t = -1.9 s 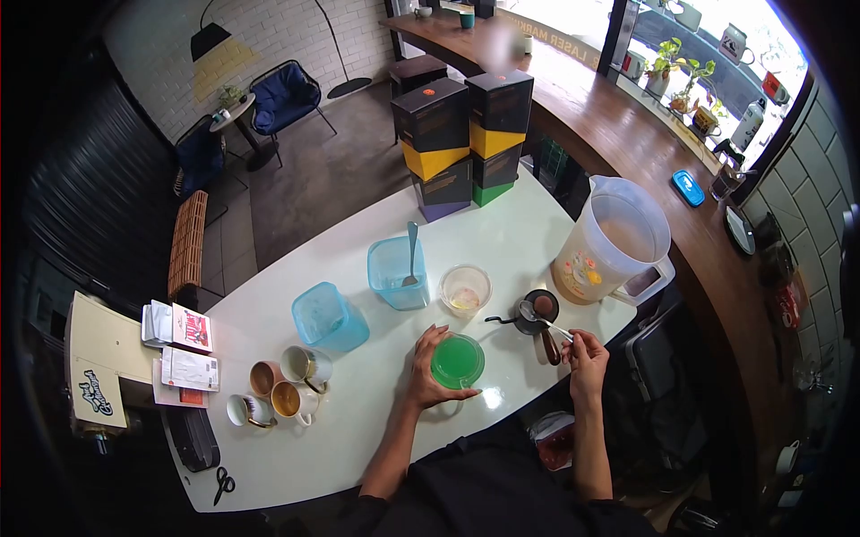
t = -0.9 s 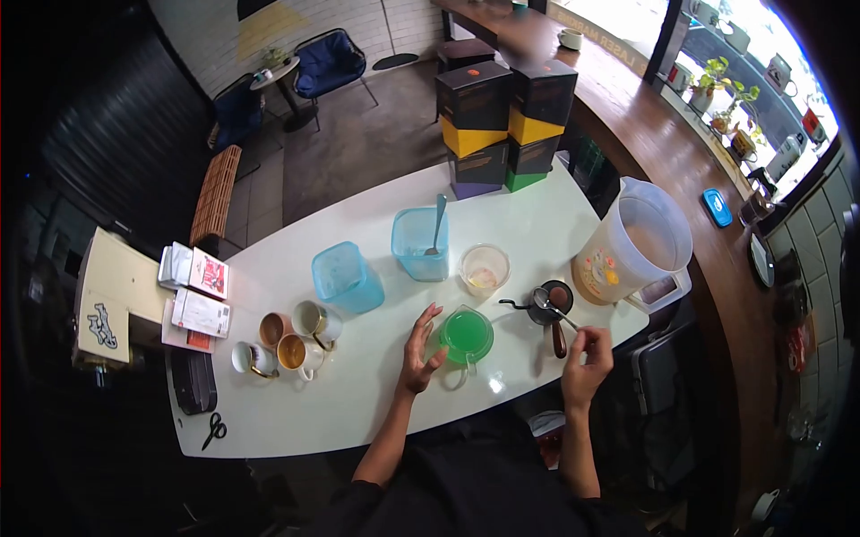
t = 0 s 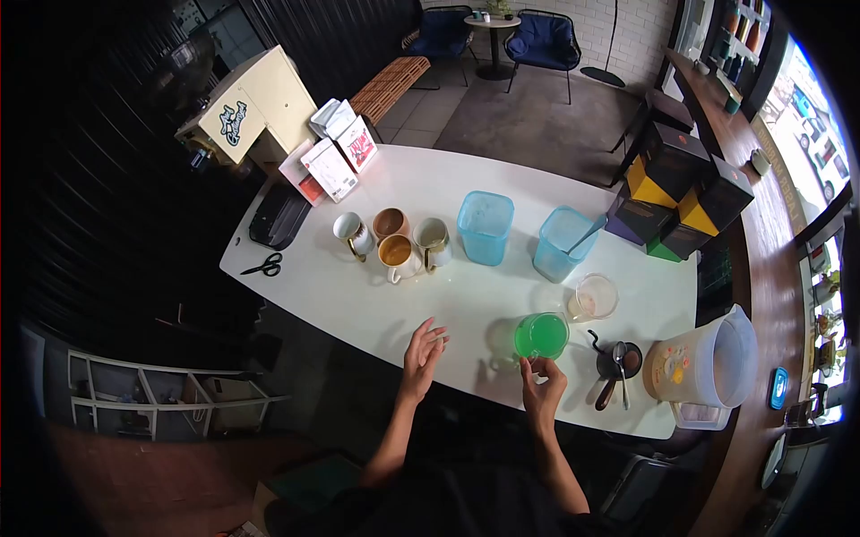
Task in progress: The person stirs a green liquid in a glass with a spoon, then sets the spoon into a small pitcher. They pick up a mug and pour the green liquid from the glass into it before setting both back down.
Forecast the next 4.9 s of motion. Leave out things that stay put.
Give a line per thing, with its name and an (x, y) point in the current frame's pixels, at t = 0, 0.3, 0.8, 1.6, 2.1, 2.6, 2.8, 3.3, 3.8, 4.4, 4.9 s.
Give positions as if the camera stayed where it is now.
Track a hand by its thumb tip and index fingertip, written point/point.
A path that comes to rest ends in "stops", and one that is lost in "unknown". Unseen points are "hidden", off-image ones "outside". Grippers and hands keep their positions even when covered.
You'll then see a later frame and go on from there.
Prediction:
brown ceramic mug: (391, 224) (391, 224) (391, 224) (391, 224) (391, 224) (391, 224) (391, 224) (392, 226) (391, 224) (397, 216) (377, 187)
left hand: (441, 340)/(434, 317) (427, 305)/(417, 278) (440, 300)/(437, 261) (438, 282)/(425, 254) (437, 275)/(430, 259) (379, 259)/(374, 248) (380, 253)/(379, 245) (379, 243)/(385, 243) (381, 237)/(387, 241) (389, 226)/(393, 231) (362, 203)/(376, 207)
right hand: (524, 355)/(528, 364) (526, 351)/(524, 363) (536, 359)/(529, 360) (553, 363)/(544, 368) (560, 357)/(550, 367) (564, 345)/(555, 360) stops

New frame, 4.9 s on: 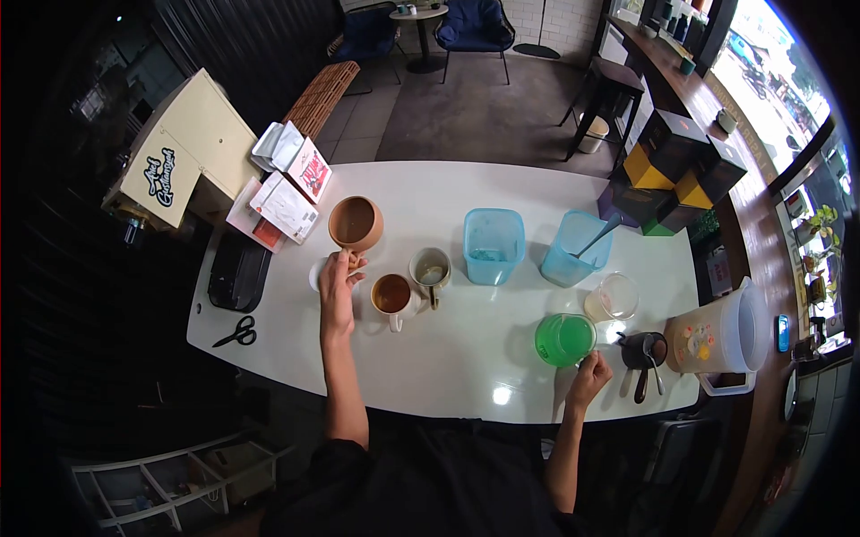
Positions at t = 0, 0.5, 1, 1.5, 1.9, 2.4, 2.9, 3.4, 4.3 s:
brown ceramic mug: (355, 224) (484, 328) (504, 320) stops
left hand: (342, 249)/(359, 249) (440, 338)/(455, 344) (481, 333)/(486, 345) (487, 337)/(487, 350) (488, 334)/(481, 342) (484, 334)/(482, 341) (487, 335)/(484, 345) (485, 334)/(483, 344) (466, 327)/(467, 325)
right hand: (593, 347)/(586, 365) (594, 345)/(585, 366) (594, 344)/(583, 364) (593, 344)/(580, 362) (591, 346)/(579, 361) (595, 344)/(592, 368) (585, 337)/(588, 364) (576, 331)/(581, 354) (582, 328)/(586, 350)

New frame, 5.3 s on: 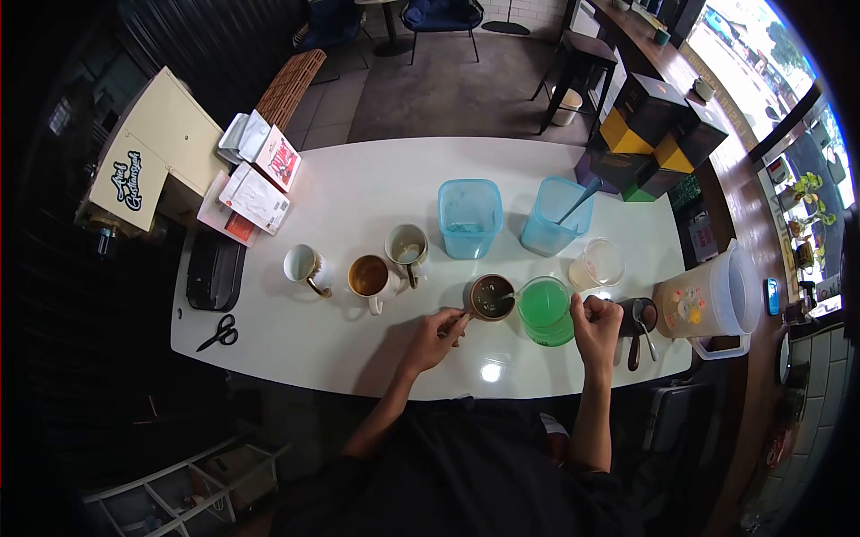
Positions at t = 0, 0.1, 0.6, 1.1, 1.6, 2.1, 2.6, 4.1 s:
left hand: (465, 318)/(467, 314) (465, 318)/(467, 315) (466, 317)/(469, 315) (468, 316)/(469, 317) (462, 312)/(463, 316) (460, 311)/(455, 299) (487, 329)/(472, 271) (470, 331)/(449, 283)

